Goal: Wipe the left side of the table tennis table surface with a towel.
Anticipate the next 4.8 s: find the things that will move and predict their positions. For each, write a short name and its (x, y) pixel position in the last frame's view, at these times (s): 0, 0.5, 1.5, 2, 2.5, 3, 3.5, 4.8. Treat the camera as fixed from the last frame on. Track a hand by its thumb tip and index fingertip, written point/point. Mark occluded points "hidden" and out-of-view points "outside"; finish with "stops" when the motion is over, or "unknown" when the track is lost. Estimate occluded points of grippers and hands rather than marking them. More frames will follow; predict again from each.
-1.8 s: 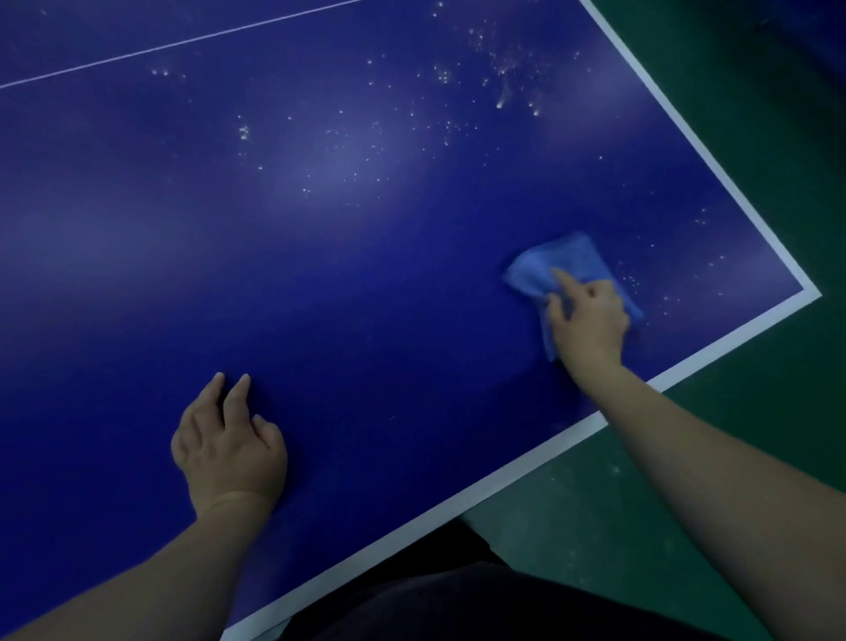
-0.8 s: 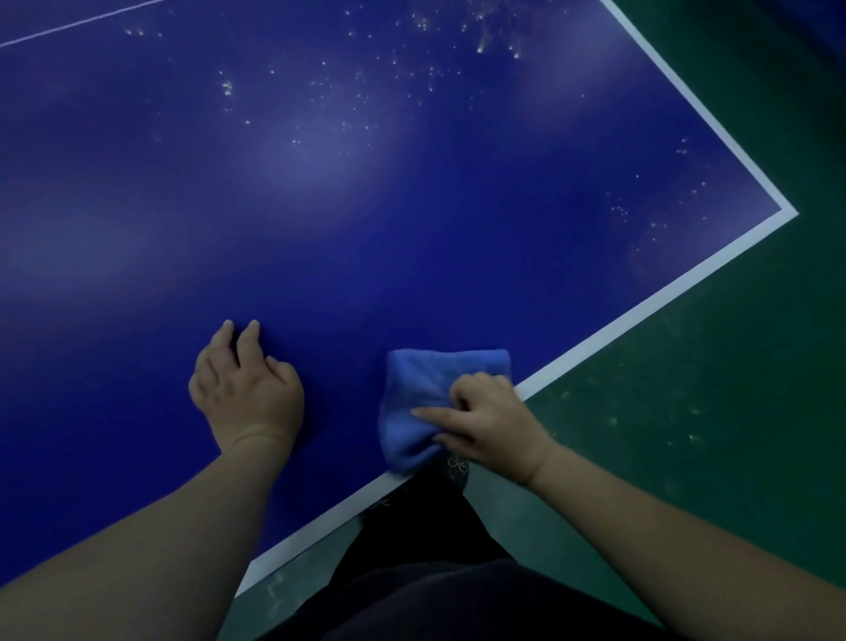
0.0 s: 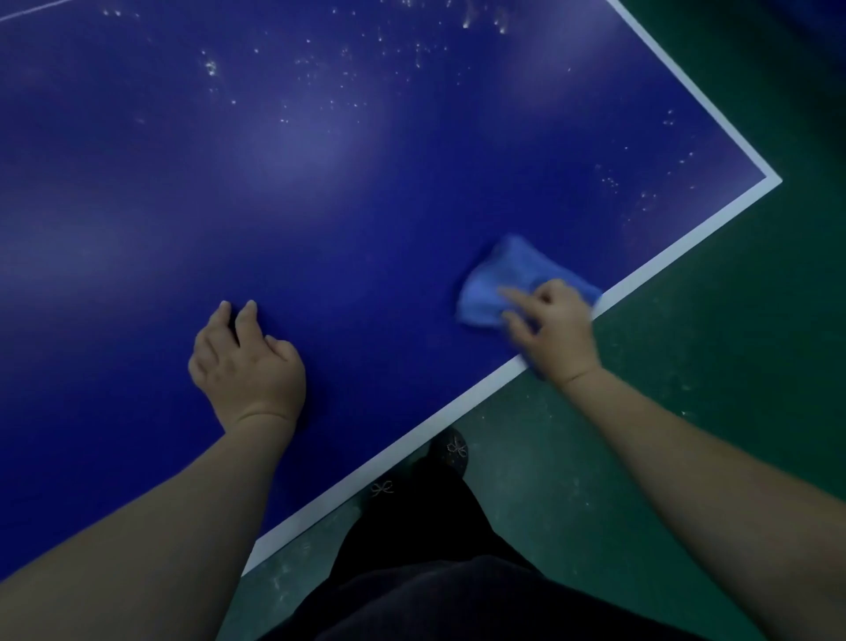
blue folded towel: (524, 293) (367, 251) (312, 165) (308, 136) (315, 86) (339, 33) (293, 161) (203, 137)
right hand: (520, 302)/(518, 281) (359, 276)/(347, 257) (309, 198)/(291, 176) (286, 169)/(273, 147) (298, 92)/(297, 71) (335, 48)/(333, 30) (306, 182)/(285, 167) (200, 147)/(179, 128)

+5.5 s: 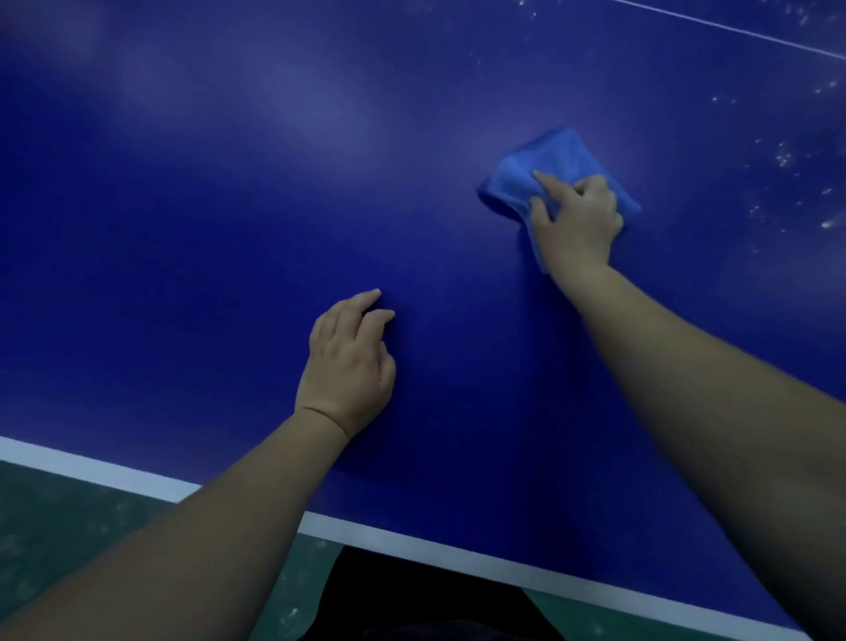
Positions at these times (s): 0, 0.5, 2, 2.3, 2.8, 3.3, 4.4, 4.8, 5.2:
blue folded towel: (558, 193) (468, 355) (561, 297) (461, 455) (435, 431) (547, 375) (618, 284) (559, 423) (436, 400)
left hand: (373, 344)/(381, 315) (297, 349)/(289, 312) stops
right hand: (538, 192)/(541, 165) (475, 355)/(455, 337) (540, 320)/(542, 291) (453, 516)/(445, 456) (443, 467)/(420, 440) (604, 360)/(605, 339) (569, 269)/(588, 227) (500, 438)/(495, 380) (382, 391)/(400, 338)

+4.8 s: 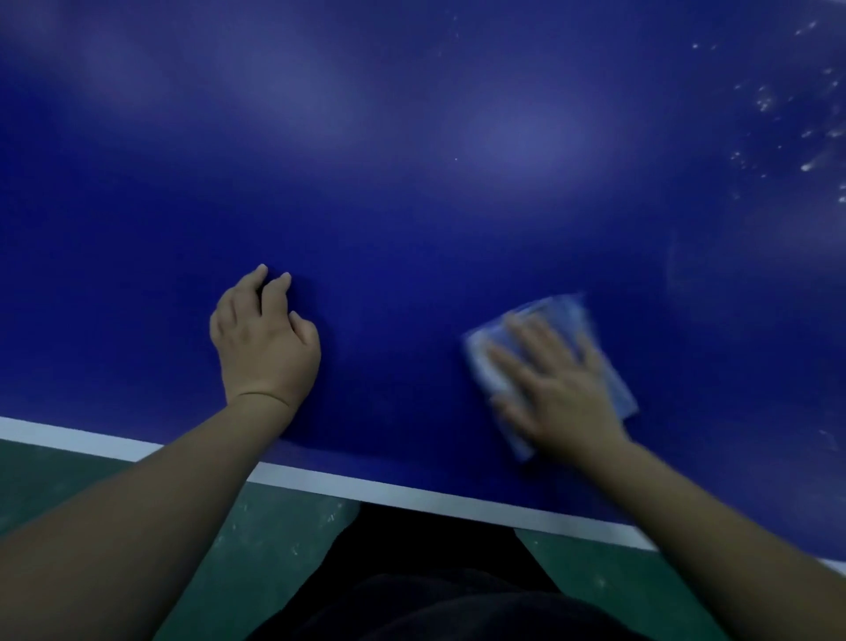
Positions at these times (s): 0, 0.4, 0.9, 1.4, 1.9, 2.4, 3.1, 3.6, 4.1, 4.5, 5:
blue folded towel: (550, 374) (430, 360) (575, 374) (547, 364) (386, 427) (395, 392) (488, 241) (464, 165) (519, 133) (573, 85) (465, 13)
left hand: (289, 316)/(278, 282) (289, 317)/(282, 282) (291, 317)/(282, 285) (201, 335)/(214, 299) (146, 372)/(144, 330) (185, 364)/(169, 321) (314, 264)/(300, 230) (310, 267)/(298, 234) (310, 267)/(297, 234) (306, 214)/(292, 183) (289, 91)/(275, 58)
right hand: (494, 393)/(486, 338) (376, 354)/(391, 302) (504, 354)/(532, 311) (499, 346)/(522, 303) (352, 435)/(354, 378) (339, 415)/(338, 360) (458, 241)/(456, 194) (416, 174)/(412, 133) (459, 137)/(466, 97) (533, 76)/(551, 48) (422, 4)/outside

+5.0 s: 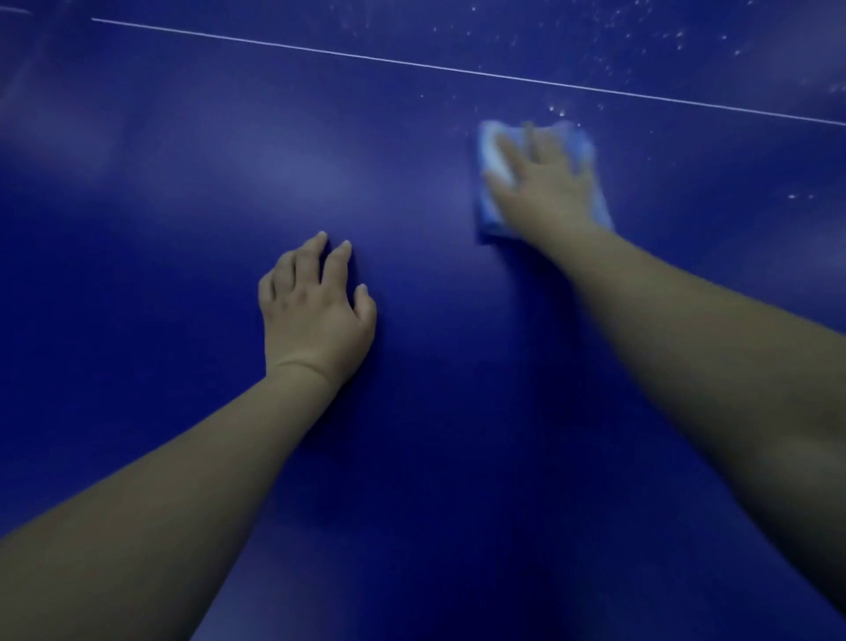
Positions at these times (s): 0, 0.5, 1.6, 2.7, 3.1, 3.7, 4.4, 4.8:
blue folded towel: (542, 181) (448, 152) (625, 103) (578, 158) (635, 225) (559, 183) (800, 314) outside
left hand: (356, 289)/(335, 248) (356, 291)/(336, 252) (356, 291)/(337, 253) (361, 290)/(339, 253) (353, 289)/(338, 253) (308, 288)/(292, 252) (383, 299)/(369, 263) (648, 345)/(631, 302)
right hand: (495, 176)/(500, 140) (418, 145)/(418, 108) (586, 91)/(603, 70) (561, 148)/(565, 109) (561, 219)/(583, 175) (489, 180)/(497, 141) (750, 294)/(769, 256) (841, 335)/(834, 288)

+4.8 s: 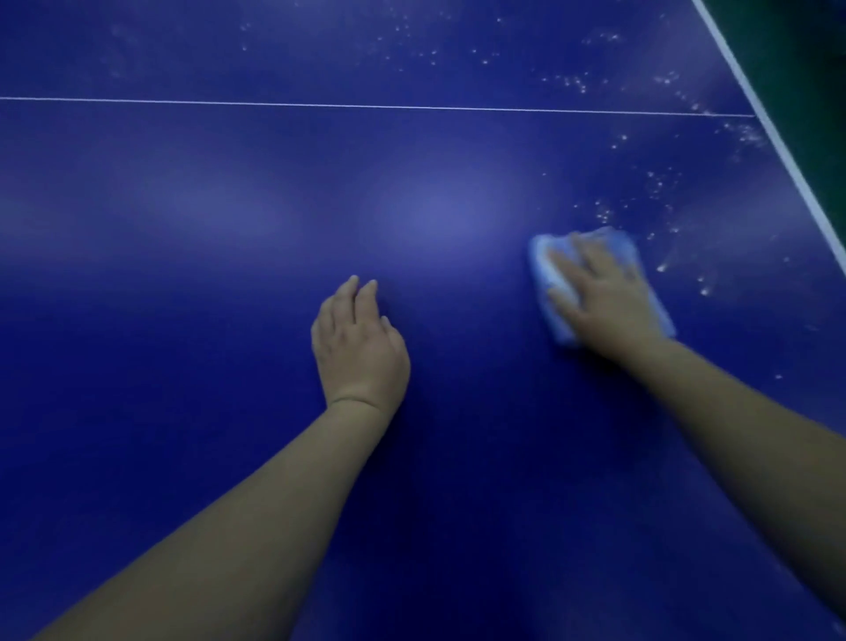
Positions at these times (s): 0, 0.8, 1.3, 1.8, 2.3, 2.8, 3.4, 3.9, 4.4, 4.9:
blue folded towel: (599, 287) (606, 208) (519, 138) (503, 128) (554, 164) (652, 231) (657, 294) (748, 307) (843, 386) (800, 462)
left hand: (378, 321)/(365, 285) (387, 324)/(370, 292) (387, 323)/(369, 293) (388, 321)/(369, 292) (389, 322)/(371, 294) (391, 326)/(375, 294) (396, 322)/(378, 290) (393, 321)/(376, 290) (392, 321)/(374, 292) (399, 328)/(381, 295)
right hand: (554, 287)/(557, 249) (570, 199)/(590, 170) (503, 136)/(502, 112) (470, 126)/(466, 100) (516, 159)/(517, 130) (612, 222)/(623, 188) (615, 289)/(624, 249) (682, 300)/(699, 264) (797, 368)/(817, 333) (766, 452)/(770, 412)

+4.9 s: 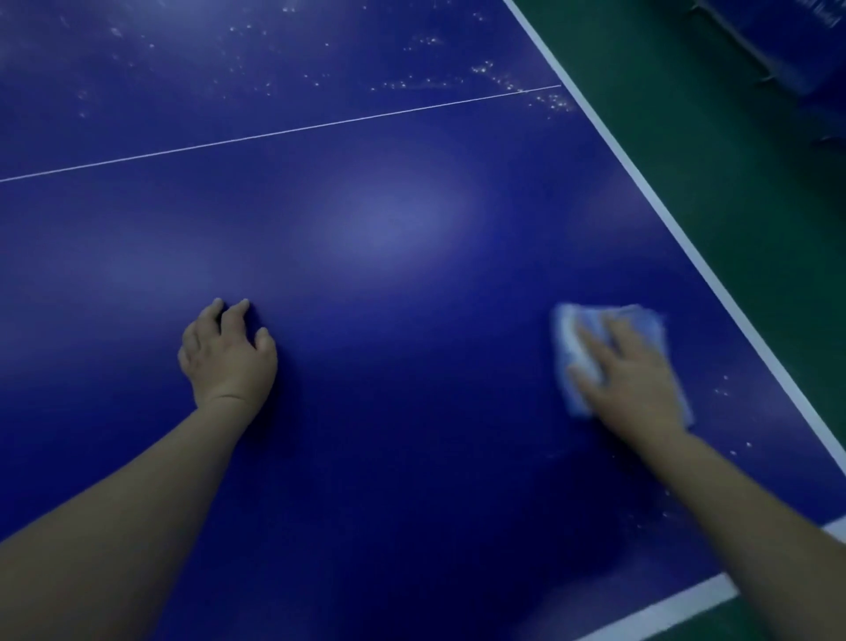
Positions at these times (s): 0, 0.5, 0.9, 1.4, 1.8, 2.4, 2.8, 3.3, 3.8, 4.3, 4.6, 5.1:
blue folded towel: (620, 363) (557, 484) (612, 465) (768, 494) (744, 527) (677, 265) (745, 379) (625, 213) (567, 124) (528, 76) (544, 134) (518, 114)
left hand: (259, 335)/(241, 310) (376, 490)/(365, 443) (377, 488)/(366, 443) (375, 488)/(364, 443) (393, 488)/(382, 446) (556, 429)/(526, 400) (557, 429)/(525, 401) (577, 342)/(540, 330) (557, 266)/(521, 265) (562, 262)/(521, 270) (562, 260)/(521, 272) (545, 253)/(515, 269)
right hand: (590, 362)/(597, 329) (514, 504)/(507, 443) (567, 463)/(580, 409) (706, 482)/(722, 434) (716, 534)/(719, 472) (664, 284)/(640, 250) (732, 409)/(695, 359) (618, 235)/(585, 207) (563, 153)/(532, 134) (523, 91)/(497, 77) (554, 148)/(516, 149) (536, 132)/(500, 139)

